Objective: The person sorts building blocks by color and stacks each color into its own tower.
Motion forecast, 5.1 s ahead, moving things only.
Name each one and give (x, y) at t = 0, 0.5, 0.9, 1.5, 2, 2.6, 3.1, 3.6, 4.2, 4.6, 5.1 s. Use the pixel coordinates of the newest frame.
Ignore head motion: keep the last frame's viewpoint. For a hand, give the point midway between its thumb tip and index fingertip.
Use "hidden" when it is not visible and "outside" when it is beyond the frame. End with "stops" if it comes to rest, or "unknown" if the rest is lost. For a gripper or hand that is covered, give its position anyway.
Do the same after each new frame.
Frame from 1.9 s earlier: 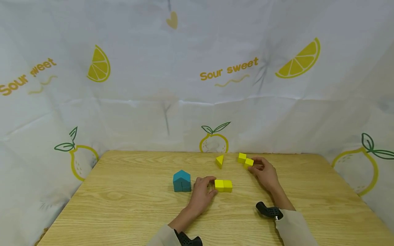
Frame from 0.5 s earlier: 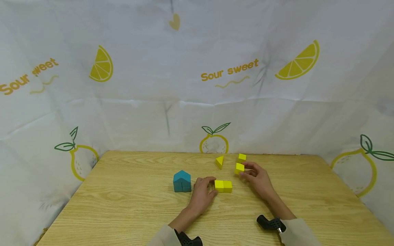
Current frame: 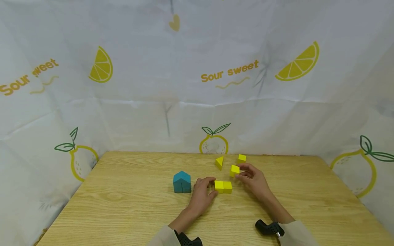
yellow cube block: (235, 171) (229, 174) (224, 178) (220, 181) stops
right hand: (242, 171) (236, 175) (231, 178) (227, 181) (226, 182) (226, 182) (230, 181) (233, 177) (243, 168) (249, 163) (251, 161)

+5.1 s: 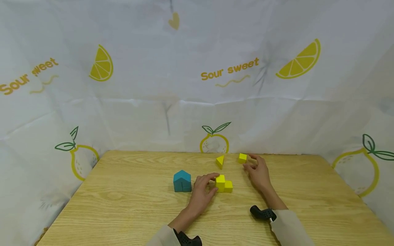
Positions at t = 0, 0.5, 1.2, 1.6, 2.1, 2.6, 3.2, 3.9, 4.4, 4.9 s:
yellow cube block: (243, 158) (243, 158) (241, 158) (242, 160) (241, 161) (238, 166) (232, 176) (230, 181) stops
right hand: (252, 160) (251, 159) (247, 159) (249, 160) (248, 161) (245, 167) (240, 176) (237, 181) stops

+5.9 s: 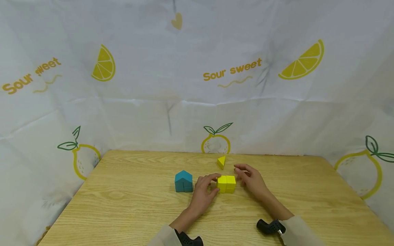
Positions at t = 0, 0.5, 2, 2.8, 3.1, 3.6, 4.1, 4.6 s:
yellow triangular block: (222, 162) (222, 162) (224, 164) (229, 170) stops
right hand: (240, 168) (234, 162) (229, 163) (234, 169) (237, 171) (239, 173) stops

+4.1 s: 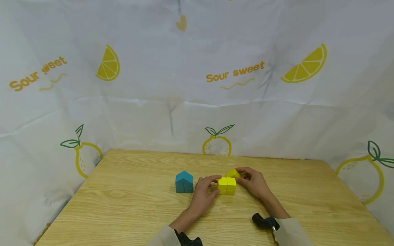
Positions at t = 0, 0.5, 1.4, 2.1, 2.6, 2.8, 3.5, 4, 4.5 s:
yellow triangular block: (233, 174) (233, 172) (231, 174) (227, 178) stops
right hand: (241, 175) (241, 174) (241, 176) (235, 180) stops

